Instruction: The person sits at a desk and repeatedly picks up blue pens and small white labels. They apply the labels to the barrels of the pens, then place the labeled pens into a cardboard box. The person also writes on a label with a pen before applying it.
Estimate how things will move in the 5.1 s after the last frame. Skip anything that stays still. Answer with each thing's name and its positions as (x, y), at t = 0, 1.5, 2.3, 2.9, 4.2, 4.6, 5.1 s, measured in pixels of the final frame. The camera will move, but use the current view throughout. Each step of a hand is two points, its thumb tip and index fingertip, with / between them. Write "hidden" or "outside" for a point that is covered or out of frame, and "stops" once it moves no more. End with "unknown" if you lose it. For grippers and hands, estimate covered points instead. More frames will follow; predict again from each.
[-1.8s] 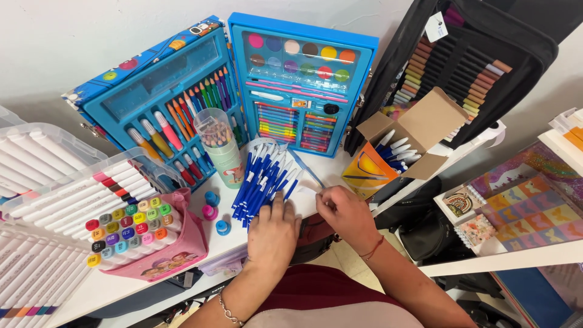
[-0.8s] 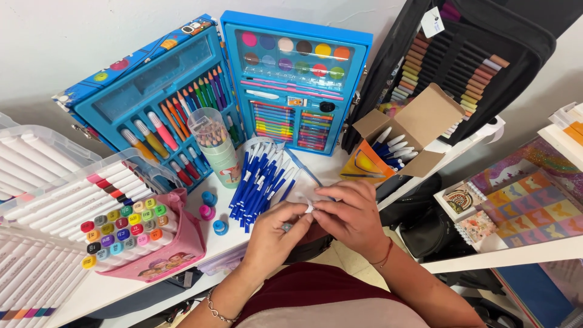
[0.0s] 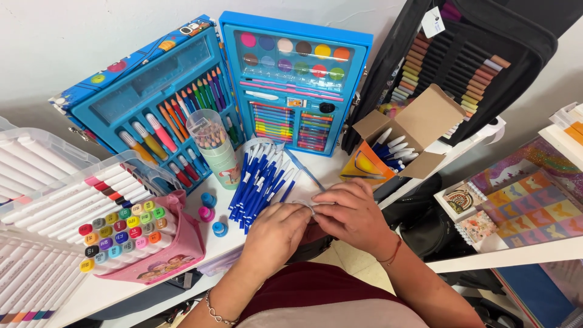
blue pen with white cap: hidden hidden hidden hidden (342, 211) (349, 201) (351, 207)
small white label: (311, 210) (360, 223) (448, 202) (429, 199) (427, 190) (354, 219) (341, 214)
left hand: (307, 220)/(310, 211) (357, 226)/(361, 219) (403, 166)/(397, 160) (391, 130)/(387, 136) (315, 219)/(330, 217) (319, 221)/(330, 200) (326, 226)/(334, 207)
right hand: (314, 214)/(315, 209) (367, 227)/(366, 225) (451, 211)/(456, 207) (429, 210)/(435, 203) (390, 213)/(434, 195) (360, 227)/(362, 221) (348, 218)/(351, 215)

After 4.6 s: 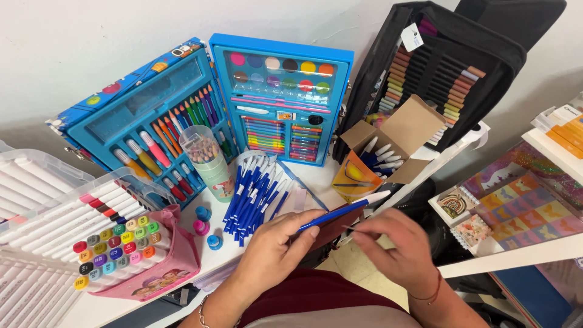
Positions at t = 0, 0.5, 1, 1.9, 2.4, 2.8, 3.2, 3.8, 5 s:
blue pen with white cap: (343, 210) (345, 217) (347, 215) (335, 233) (331, 232) (333, 235) (332, 236) (334, 233) (248, 205)
small white label: (349, 229) (336, 224) (338, 223) (338, 233) (334, 232) (335, 234) (336, 235) (334, 233) hidden
left hand: (314, 231)/(324, 211) (321, 237)/(329, 217) (324, 237)/(330, 217) (321, 244)/(328, 228) (333, 242)/(322, 226) (330, 245)/(318, 227) (328, 245)/(319, 233) (329, 243)/(326, 231) (263, 220)/(259, 213)
right hand: (355, 236)/(357, 230) (343, 228)/(346, 225) (344, 226)/(347, 222) (344, 238)/(349, 230) (341, 238)/(344, 230) (338, 241)/(348, 231) (343, 243)/(354, 239) (342, 237)/(338, 226) (306, 214)/(305, 213)

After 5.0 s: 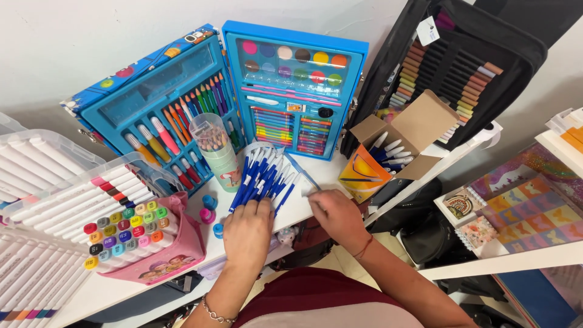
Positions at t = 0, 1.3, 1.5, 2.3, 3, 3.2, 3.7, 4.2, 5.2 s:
small white label: (309, 192) (315, 212) (316, 214) (340, 207) (424, 204) (459, 173) (463, 177) (464, 187) (431, 193)
left hand: (269, 209)/(265, 202) (309, 217)/(317, 211) (310, 216)/(317, 212) (329, 213)/(336, 212) (384, 187)/(390, 177) (397, 162)/(401, 156) (390, 142)/(389, 148) (394, 130)/(393, 131) (321, 218)/(328, 199)
right hand: (311, 205)/(310, 204) (317, 214)/(318, 209) (320, 212)/(322, 212) (343, 209)/(341, 213) (421, 210)/(426, 198) (430, 194)/(466, 174) (442, 196)/(466, 180) (441, 203)/(469, 190) (412, 202)/(411, 198)

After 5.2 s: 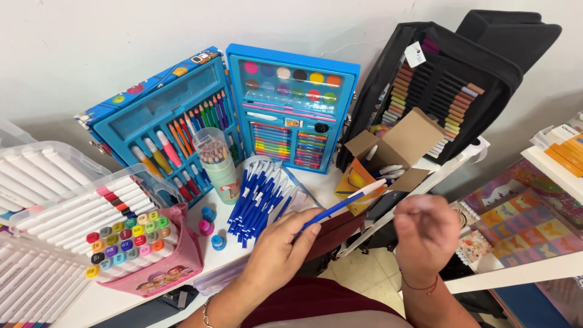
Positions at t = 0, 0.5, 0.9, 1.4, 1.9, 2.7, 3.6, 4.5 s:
blue pen with white cap: (341, 205) (340, 209) (339, 207) (343, 210) (349, 212) (325, 233) (327, 234) (244, 184)
small white label: (422, 204) (324, 223) (326, 222) (329, 227) (330, 228) (328, 232) (327, 234) hidden
left hand: (316, 228)/(323, 210) (318, 229)/(322, 211) (318, 230)/(323, 211) (319, 234)/(327, 216) (322, 234)/(327, 219) (327, 242)/(323, 227) (323, 241)/(322, 232) (255, 198)/(254, 190)
right hand: (404, 213)/(403, 209) (329, 227)/(332, 222) (329, 224)/(333, 223) (334, 229)/(338, 224) (339, 227)/(367, 232) (331, 238)/(345, 231) (336, 237)/(331, 228) (300, 217)/(300, 214)

